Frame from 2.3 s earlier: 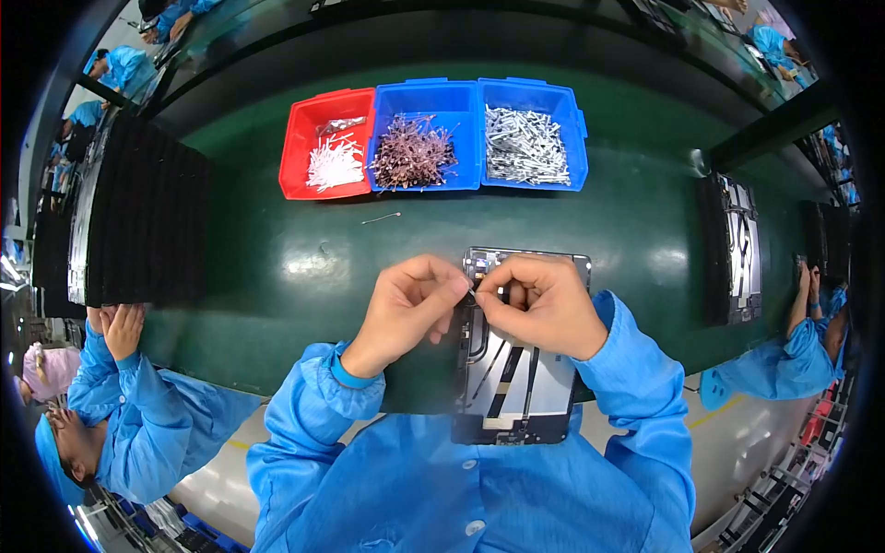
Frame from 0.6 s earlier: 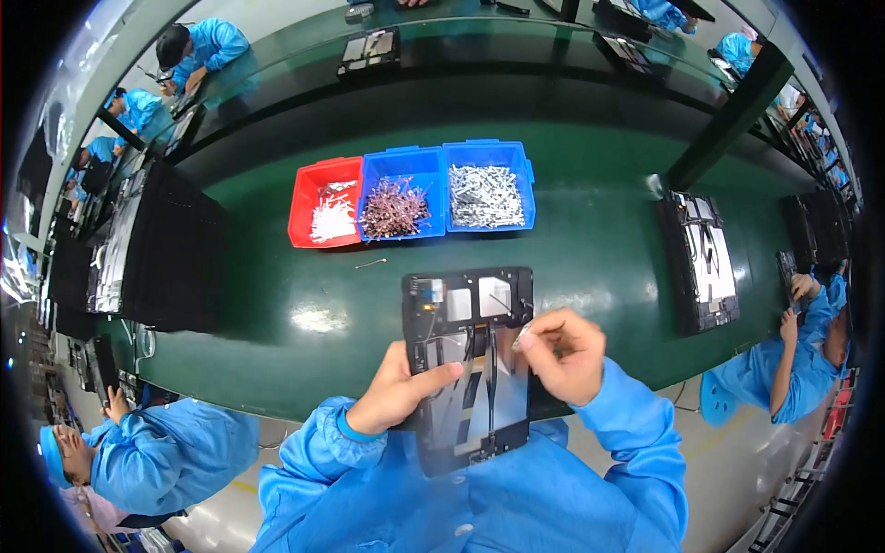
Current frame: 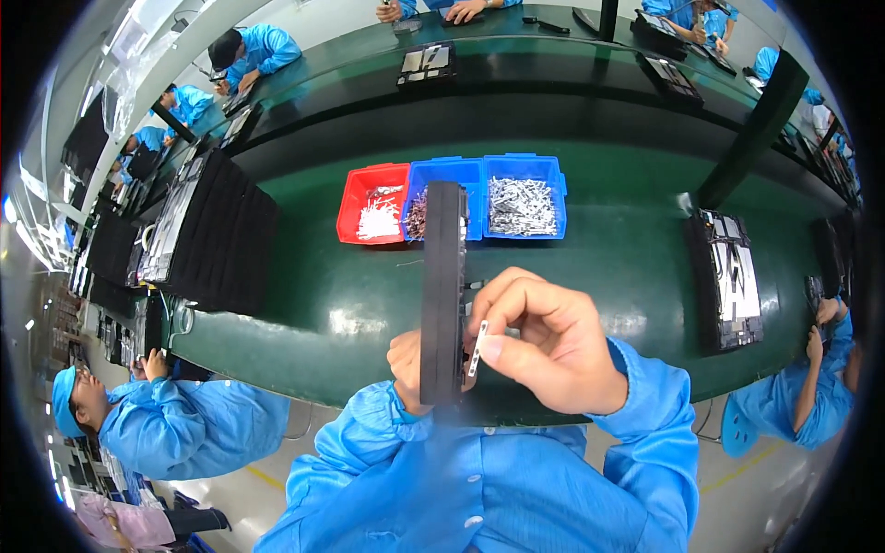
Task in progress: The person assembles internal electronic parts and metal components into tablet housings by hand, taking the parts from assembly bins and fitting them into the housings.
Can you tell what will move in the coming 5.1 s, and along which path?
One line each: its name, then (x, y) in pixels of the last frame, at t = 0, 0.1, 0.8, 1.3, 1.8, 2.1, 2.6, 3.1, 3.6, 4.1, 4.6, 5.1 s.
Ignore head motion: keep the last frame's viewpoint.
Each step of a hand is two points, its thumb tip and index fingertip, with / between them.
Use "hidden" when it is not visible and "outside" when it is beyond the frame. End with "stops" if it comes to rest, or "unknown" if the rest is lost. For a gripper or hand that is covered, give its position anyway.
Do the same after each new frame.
black tablet housing: (444, 297) (444, 298) (458, 299) (462, 300) (463, 300) (467, 300) (477, 301) (484, 302) (461, 310) (740, 267) (738, 272) (727, 266)
small silver metal strip: (477, 348) (471, 351) (476, 350) (480, 349) (482, 350) (485, 349) (496, 352) (504, 354) hidden hidden hidden hidden
left hand: (466, 346)/(464, 334) (469, 341)/(466, 325) (472, 345)/(466, 319) (470, 343)/(460, 301) (468, 338)/(452, 294) (470, 336)/(455, 294) (472, 347)/(472, 336) (474, 349)/(474, 340) (417, 345)/(430, 319) (479, 330)/(478, 313) (477, 330)/(479, 318) (469, 329)/(471, 317)

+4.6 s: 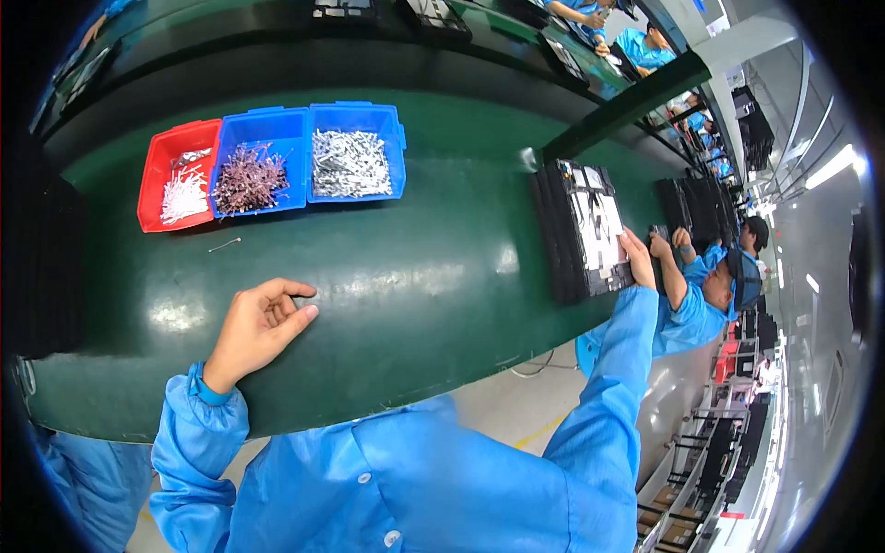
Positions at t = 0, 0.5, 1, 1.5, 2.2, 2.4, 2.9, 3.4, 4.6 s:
thin wire cable: (224, 245) (224, 245) hidden hidden (311, 283) (316, 283) (322, 284) (339, 287) hidden
left hand: (312, 314)/(310, 299) (302, 315)/(301, 299) (235, 252)/(233, 240) (284, 278)/(283, 276) (296, 279)/(310, 276) (301, 287)/(317, 281) (305, 291)/(314, 282) (310, 296)/(311, 282) (307, 298)/(310, 275)
right hand: (621, 235)/(614, 225) (636, 230)/(638, 227) (468, 215)/(461, 212) (450, 163)/(444, 161) (317, 300)/(316, 297) (321, 299)/(321, 298) (325, 296)/(324, 288) (327, 298)/(327, 287) (334, 292)/(335, 283)

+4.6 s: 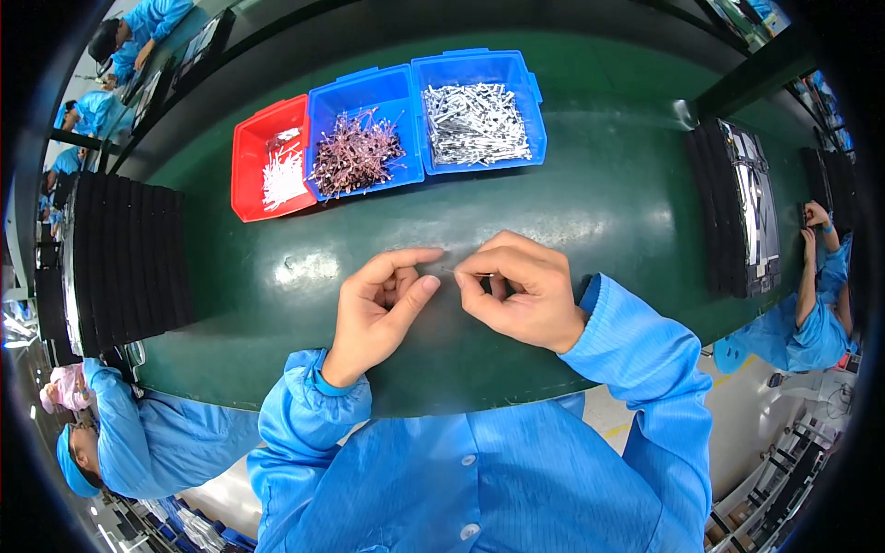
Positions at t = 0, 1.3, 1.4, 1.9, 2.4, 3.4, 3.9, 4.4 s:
thin wire cable: hidden (429, 250) (425, 248) (479, 257) (487, 232) (485, 230) (476, 228) (476, 229)
left hand: (434, 283)/(437, 256) (399, 262)/(399, 255) (400, 261)/(400, 256) (452, 255)/(448, 250) (460, 232)/(460, 228) (459, 232)/(458, 228) (450, 229)/(449, 228) (450, 230)/(450, 227)
right hand: (465, 277)/(465, 270) (474, 242)/(476, 237) (524, 193)/(526, 191) (589, 111)/(587, 121) (569, 116)/(572, 114) stops

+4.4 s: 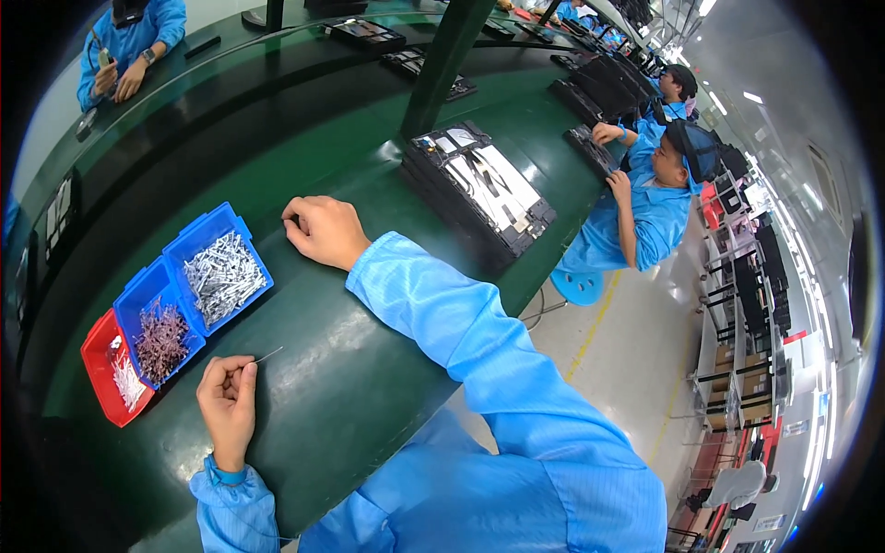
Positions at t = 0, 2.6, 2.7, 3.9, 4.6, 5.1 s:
thin wire cable: (268, 355) (272, 354) (272, 354) (277, 351) (275, 348) (277, 338)
black tablet housing: (429, 73) (429, 73) (429, 73) (353, 90) (312, 150) (369, 328)
left hand: (251, 367)/(249, 365) (255, 366)/(254, 364) (255, 367)/(254, 364) (263, 362)/(260, 359) (260, 360)/(257, 356) (264, 354)/(264, 350)
right hand: (293, 225)/(294, 222) (295, 223)/(296, 222) (295, 224)/(296, 222) (361, 112)/(366, 119) (329, 176)/(322, 197) (419, 390)/(416, 417)

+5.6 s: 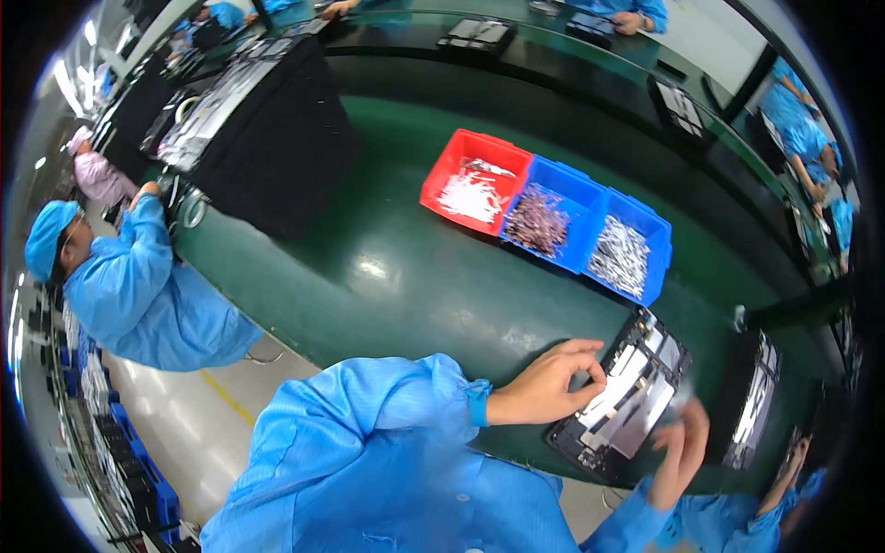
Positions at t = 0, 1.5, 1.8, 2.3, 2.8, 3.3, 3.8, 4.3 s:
thin wire cable: hidden hidden (506, 334) (528, 337) (524, 335) (509, 336) stops
black tablet housing: (625, 397) (521, 386) (533, 392) stops
left hand: (596, 390)/(598, 381) (483, 388)/(483, 386) (484, 332)/(488, 328) (516, 335)/(521, 327) (510, 331)/(516, 319) (493, 331)/(492, 326) (493, 334)/(491, 333) (497, 335)/(490, 335)
right hand: (676, 424)/(679, 411) (558, 341)/(587, 334) (567, 337)/(596, 313) (537, 347)/(539, 331) (534, 347)/(538, 337) (523, 349)/(527, 342) stops

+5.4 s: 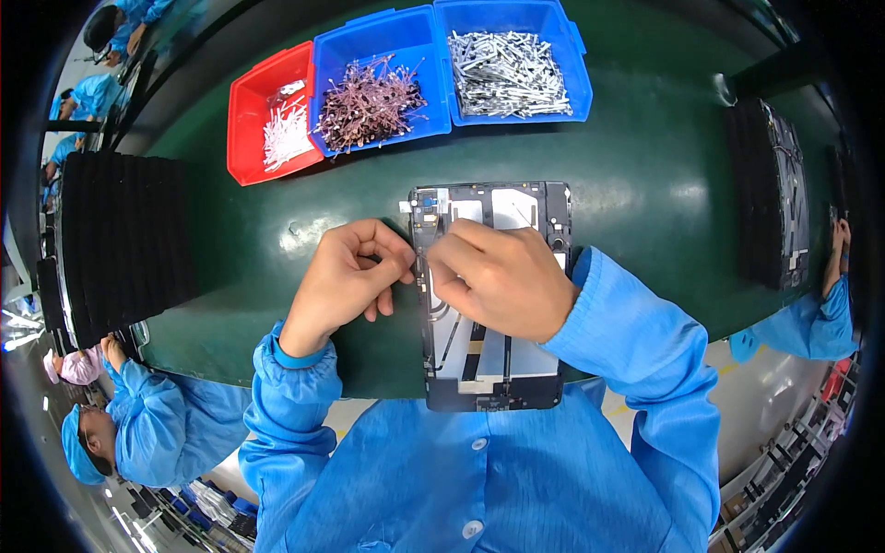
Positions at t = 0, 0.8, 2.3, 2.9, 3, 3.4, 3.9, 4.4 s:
small silver metal strip: hidden hidden (439, 248) (439, 246) (438, 249) (432, 234) (442, 226) (436, 252)
left hand: (403, 261)/(404, 261) (410, 260)/(403, 256) (425, 252)/(428, 244) (428, 245)/(433, 242) (427, 246)/(433, 244) (416, 235)/(417, 232) (431, 254)/(428, 250) (420, 244)/(423, 240)
right hand: (446, 270)/(449, 266) (454, 266)/(458, 262) (447, 259)/(441, 249) (448, 253)/(446, 216) (446, 256)/(443, 219) (444, 249)/(446, 230) (445, 229)/(442, 225) (443, 264)/(445, 253)

